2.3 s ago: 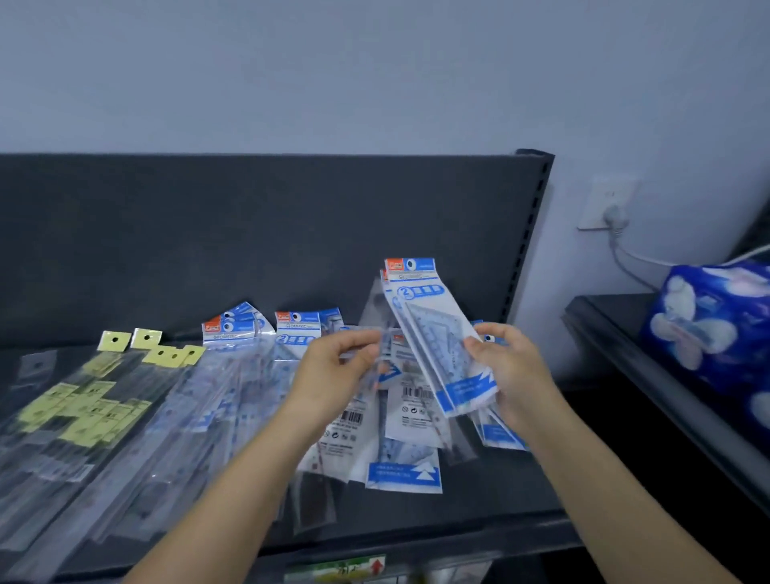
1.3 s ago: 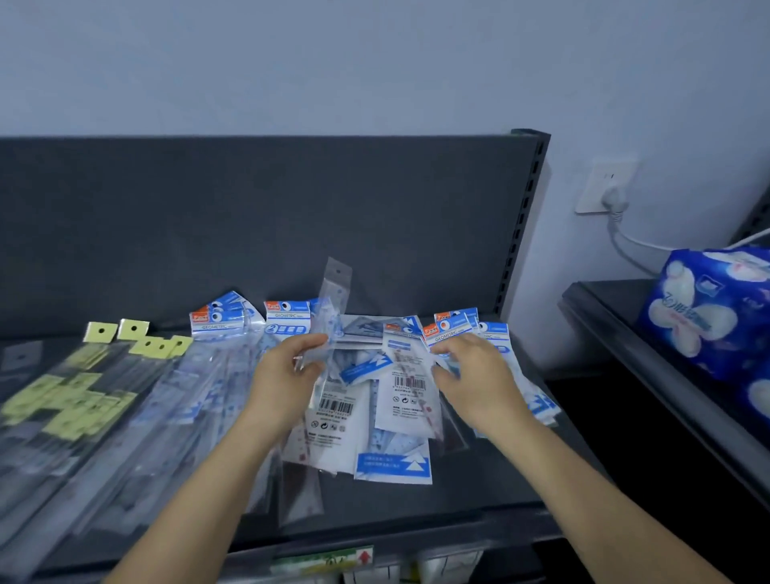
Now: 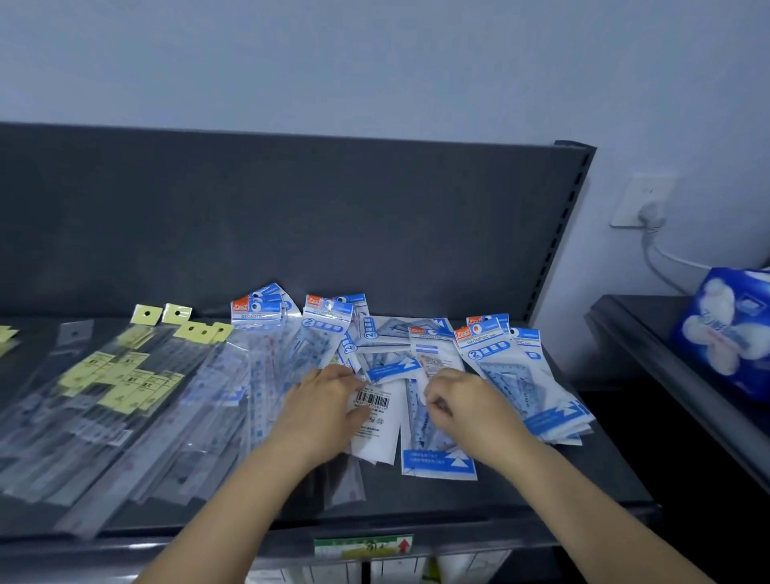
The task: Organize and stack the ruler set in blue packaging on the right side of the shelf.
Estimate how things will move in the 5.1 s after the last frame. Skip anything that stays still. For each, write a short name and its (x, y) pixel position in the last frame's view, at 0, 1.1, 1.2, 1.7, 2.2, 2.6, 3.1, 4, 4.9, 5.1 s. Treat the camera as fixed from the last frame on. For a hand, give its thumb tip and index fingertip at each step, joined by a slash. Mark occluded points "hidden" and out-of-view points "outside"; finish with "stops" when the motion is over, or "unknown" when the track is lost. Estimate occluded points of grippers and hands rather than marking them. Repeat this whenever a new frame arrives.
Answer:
blue triangle ruler pack: (371, 409) (265, 328) (265, 333) (269, 340) (280, 336) (347, 368) (383, 329) (510, 386) (507, 400) (507, 400)
blue triangle ruler pack: (436, 367) (375, 419) (372, 419) (376, 400) (388, 317) (367, 317) (408, 317) (522, 382) (527, 375) (527, 375)
blue triangle ruler pack: hidden hidden hidden hidden hidden hidden hidden (392, 363) (358, 335) (350, 328)
left hand: (370, 400)/(368, 372) (256, 319)/(253, 302) (254, 322)/(252, 310) (257, 325)/(253, 312) (274, 329)/(279, 313) (319, 322)/(340, 320) (389, 316)/(393, 305) (432, 399)/(426, 374) (330, 341)/(345, 335) (322, 310)/(316, 320)
right hand: (433, 397)/(432, 402) (357, 470)/(349, 390) (357, 469)/(347, 389) (369, 404)/(371, 419) (453, 273)/(435, 280) (427, 335)/(431, 320) (421, 338)/(436, 302) (529, 388)/(537, 356) (467, 367)/(467, 340) (432, 362)/(432, 328)

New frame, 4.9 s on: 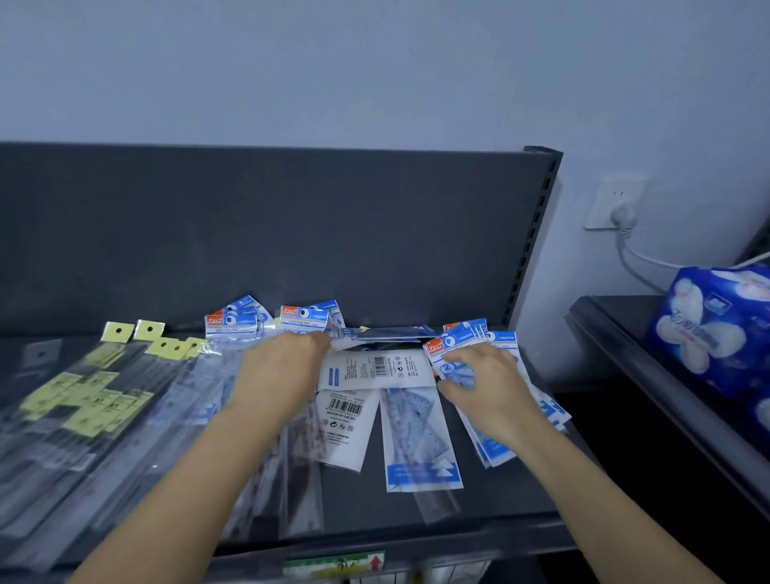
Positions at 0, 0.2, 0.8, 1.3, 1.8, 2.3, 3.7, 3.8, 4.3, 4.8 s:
blue triangle ruler pack: (331, 347) (322, 340) (297, 337) (335, 359) (265, 334) (226, 322) (319, 310) (318, 307) (328, 311) (324, 338)
blue triangle ruler pack: (378, 368) (378, 368) (378, 368) (378, 368) (350, 369) (341, 336) (326, 286) (326, 284) (337, 287) (331, 305)
left hand: (302, 354)/(318, 347) (291, 323)/(287, 333) (246, 315)/(261, 340) (310, 379)/(314, 356) (247, 353)/(246, 337) (217, 342)/(206, 324) (290, 351)/(310, 303) (282, 358)/(310, 305) (299, 357)/(328, 308) (311, 341)/(307, 302)
right hand: (441, 375)/(441, 348) (406, 371)/(407, 337) (335, 344)/(329, 328) (366, 334)/(365, 296) (359, 387)/(368, 363) (358, 320)/(353, 326) (305, 292)/(338, 230) (307, 289)/(334, 236) (336, 279)/(359, 225) (385, 251)/(383, 250)

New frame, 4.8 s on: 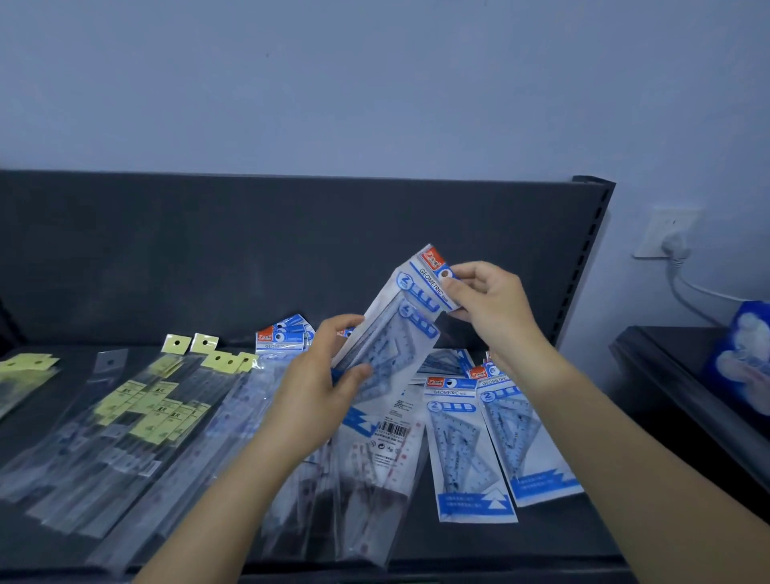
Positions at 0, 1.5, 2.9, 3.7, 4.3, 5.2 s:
blue triangle ruler pack: (383, 361) (329, 407) (292, 360) (285, 384) (273, 386) (310, 379)
blue triangle ruler pack: (397, 331) (344, 383) (306, 344) (299, 367) (289, 370) (322, 366)
blue triangle ruler pack: (464, 449) (454, 416) (304, 366) (293, 388) (286, 390) (320, 383)
blue triangle ruler pack: (392, 441) (392, 441) (392, 441) (385, 428) (385, 426) (356, 365)
left hand: (368, 363)/(370, 326) (325, 364)/(324, 333) (305, 353)/(267, 294) (295, 373)/(259, 321) (289, 373)/(255, 318) (327, 370)/(313, 317)
right hand: (441, 278)/(440, 278) (453, 334)/(448, 342) (398, 342)/(396, 336) (367, 412)/(396, 361) (386, 373)/(382, 370) (382, 341)/(378, 283)

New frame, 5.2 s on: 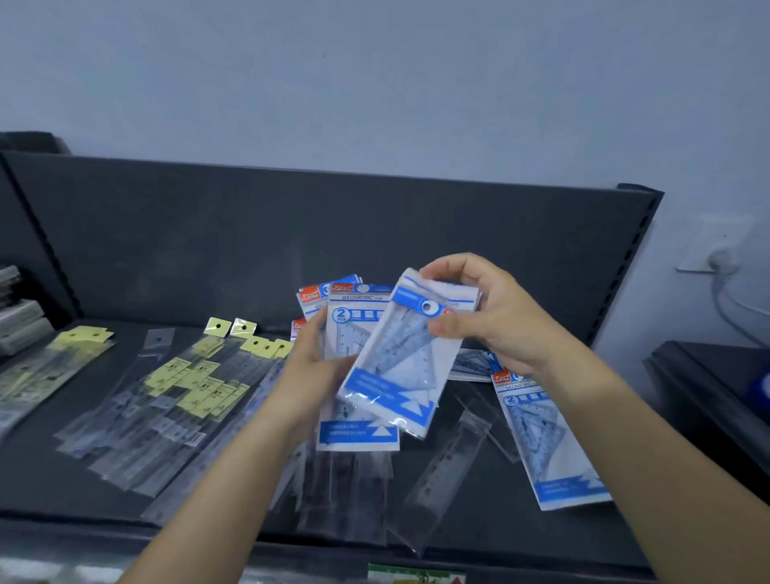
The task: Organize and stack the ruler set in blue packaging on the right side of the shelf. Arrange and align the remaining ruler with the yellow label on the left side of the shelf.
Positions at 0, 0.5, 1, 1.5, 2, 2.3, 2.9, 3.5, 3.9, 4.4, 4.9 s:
blue triangle ruler pack: (349, 367) (435, 392) (503, 392) (557, 426) (530, 428) (521, 430) hidden hidden hidden hidden hidden
blue triangle ruler pack: (361, 355) (452, 379) (520, 382) (561, 420) (533, 424) (525, 426) hidden hidden hidden hidden hidden
blue triangle ruler pack: (359, 371) (437, 399) (501, 395) (556, 432) (529, 430) (521, 433) hidden hidden hidden hidden hidden
blue triangle ruler pack: (407, 352) (457, 385) (536, 368) (587, 400) (543, 412) (518, 429) (518, 429) (518, 429) (518, 429) (518, 429) hidden
pair of blue ruler set packs: (469, 361) (469, 361) (469, 361) (469, 361) (469, 361) (439, 360) (428, 355) (450, 296) (465, 319) (518, 385) (521, 416)
left hand: (366, 359)/(355, 308) (478, 398)/(435, 318) (508, 387)/(492, 298) (507, 450)/(501, 407) (443, 428)/(451, 395) (406, 428)/(398, 382) (387, 424)/(360, 375) (432, 382)/(398, 323) (442, 364)/(455, 343) (504, 415)/(489, 396) (417, 421)/(411, 391)
right hand: (425, 334)/(425, 278) (450, 380)/(453, 335) (526, 350)/(515, 348) (573, 400)/(576, 383) (528, 397)/(526, 348) (437, 383)/(438, 352) (451, 360)/(440, 357) (465, 289)/(458, 306) (472, 319)/(467, 317) (525, 388)/(539, 355) (526, 410)/(538, 371)

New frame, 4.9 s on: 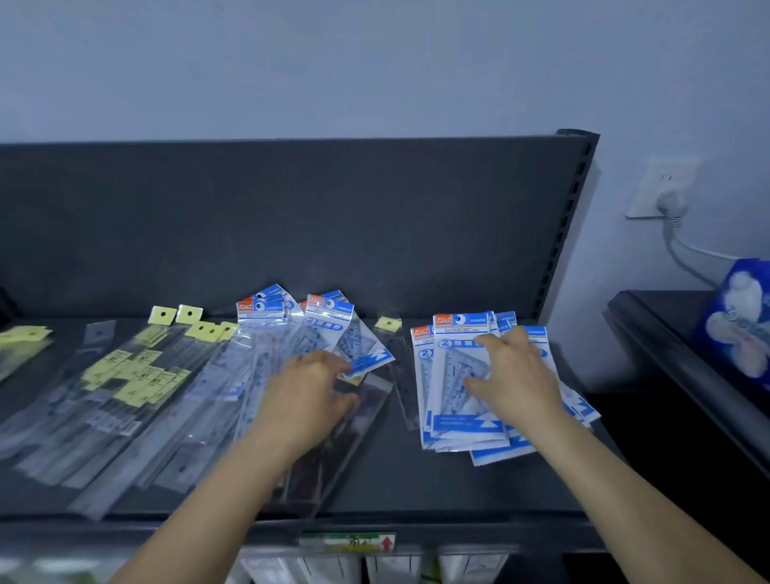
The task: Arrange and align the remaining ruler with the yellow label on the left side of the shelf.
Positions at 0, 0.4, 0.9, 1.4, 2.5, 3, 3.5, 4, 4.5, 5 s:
bunch of yellow-label rulers: (152, 387) (152, 387) (152, 387) (152, 387) (166, 384) (127, 345) (4, 343) outside outside outside
bunch of yellow-label rulers: hidden hidden hidden outside outside outside (57, 401) (129, 393) (80, 347) outside
left hand: (355, 391)/(350, 363) (234, 422)/(221, 393) (78, 440)/(72, 405) (52, 425)/(77, 370) (70, 446)/(106, 397) (6, 392)/(80, 372) (1, 348)/(13, 343) outside outside outside
right hand: (464, 371)/(479, 331) (353, 382)/(355, 340) (193, 420)/(217, 371) (100, 389)/(163, 329) (118, 405)/(182, 341) (102, 360)/(115, 339) (95, 371)/(137, 329) (123, 404)/(175, 335) (83, 349)/(106, 299) outside/(18, 335)

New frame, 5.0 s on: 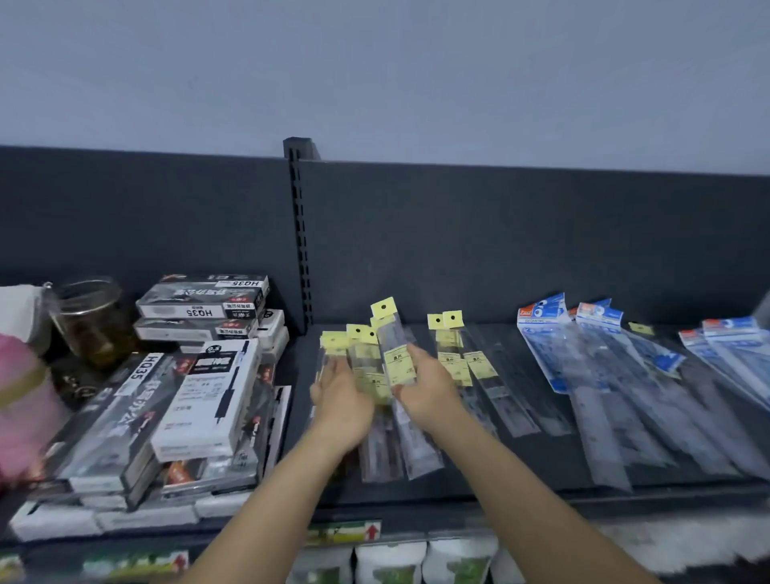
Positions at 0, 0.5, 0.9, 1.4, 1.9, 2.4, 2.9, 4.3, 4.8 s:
bunch of yellow-label rulers: (402, 383) (381, 398) stops
clear ruler with grey tab: (422, 374) (422, 374) (432, 370) (527, 342) (525, 369) stops
small pile of yellow-label rulers: (463, 371) (458, 371) (452, 367) (451, 373) (458, 371) (456, 374) (448, 380) (454, 390) (458, 388)
left hand: (351, 394)/(352, 355) (404, 436)/(406, 395) (399, 435)/(402, 400) (444, 409)/(442, 366) (479, 442)/(458, 378) (474, 452)/(450, 397) (438, 429)/(429, 380) (476, 460)/(469, 398) (501, 469)/(490, 400)
right hand: (402, 386)/(408, 337) (430, 398)/(451, 376) (447, 392)/(458, 382) (546, 352)/(546, 331) (454, 387)/(476, 387) (441, 399)/(463, 377) (433, 406)/(430, 380) (509, 415)/(485, 400) (508, 428)/(486, 405)

